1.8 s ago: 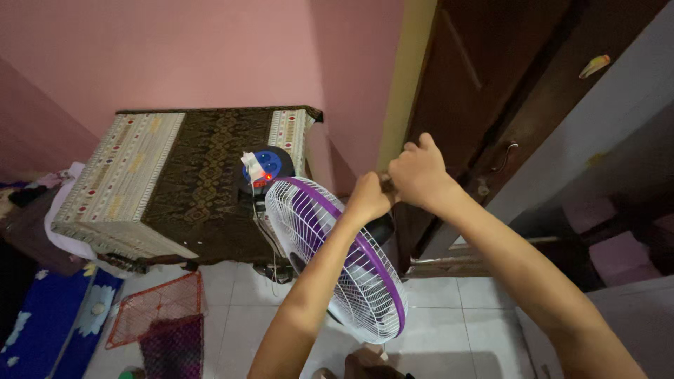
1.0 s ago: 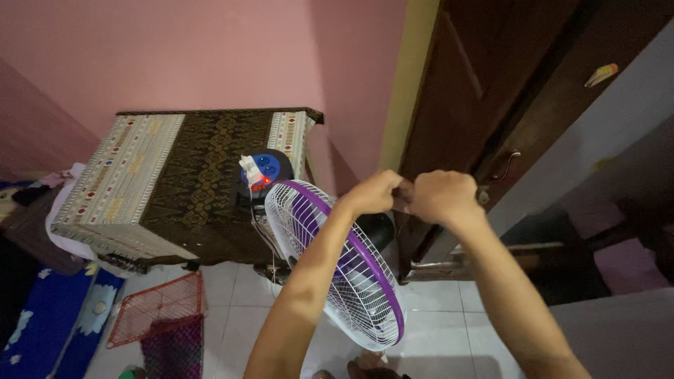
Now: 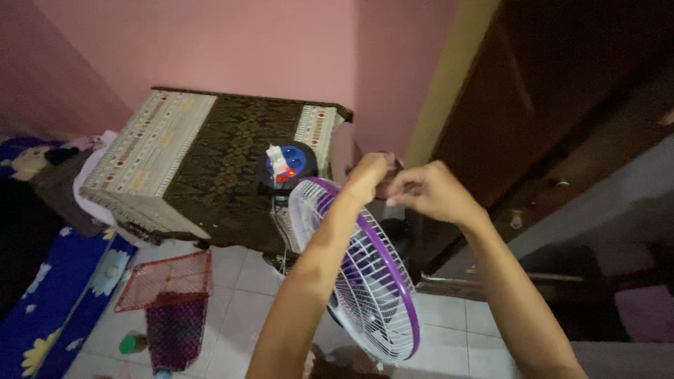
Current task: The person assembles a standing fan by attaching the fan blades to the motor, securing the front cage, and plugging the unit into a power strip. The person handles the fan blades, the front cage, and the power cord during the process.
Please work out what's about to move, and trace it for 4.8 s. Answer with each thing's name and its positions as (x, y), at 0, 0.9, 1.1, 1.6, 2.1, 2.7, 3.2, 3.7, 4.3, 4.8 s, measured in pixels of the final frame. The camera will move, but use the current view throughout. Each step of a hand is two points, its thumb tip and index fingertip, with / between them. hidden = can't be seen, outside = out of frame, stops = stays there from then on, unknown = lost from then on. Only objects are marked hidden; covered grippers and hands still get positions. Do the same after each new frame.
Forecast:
black fan power cord with plug: (391, 181) (323, 114) (315, 111) (292, 130) (299, 143) (305, 156) (306, 160) (309, 162) stops
left hand: (393, 150)/(398, 163) (349, 182)/(348, 178) (338, 185)/(344, 180) (294, 135)/(303, 138) (291, 150)/(284, 148) (284, 154)/(285, 149) stops
right hand: (392, 202)/(396, 194) (325, 93)/(321, 92) (309, 77)/(310, 82) (298, 125)/(300, 127) (305, 145)/(308, 137) (313, 156)/(316, 149) (313, 156)/(317, 151) (317, 160)/(322, 154) (316, 156)/(321, 150) (315, 164)/(320, 156)

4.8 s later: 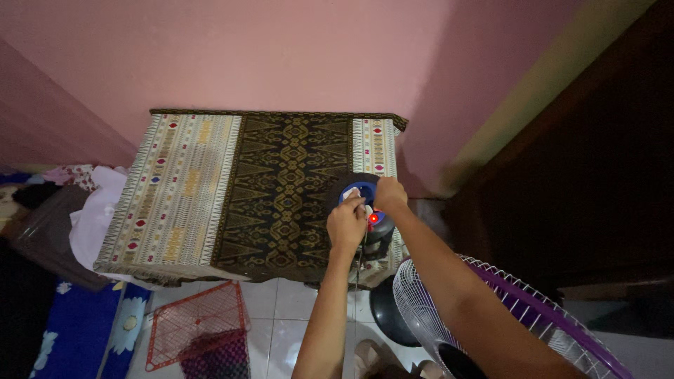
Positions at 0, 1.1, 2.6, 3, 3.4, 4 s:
black fan power cord with plug: (376, 206) (384, 209) (377, 248) stops
left hand: (361, 204)/(363, 198) (374, 220)/(372, 208) outside/(393, 373) outside outside outside
right hand: (380, 201)/(382, 190) (392, 200)/(399, 184) (458, 378)/(490, 336) outside/(414, 378) outside outside

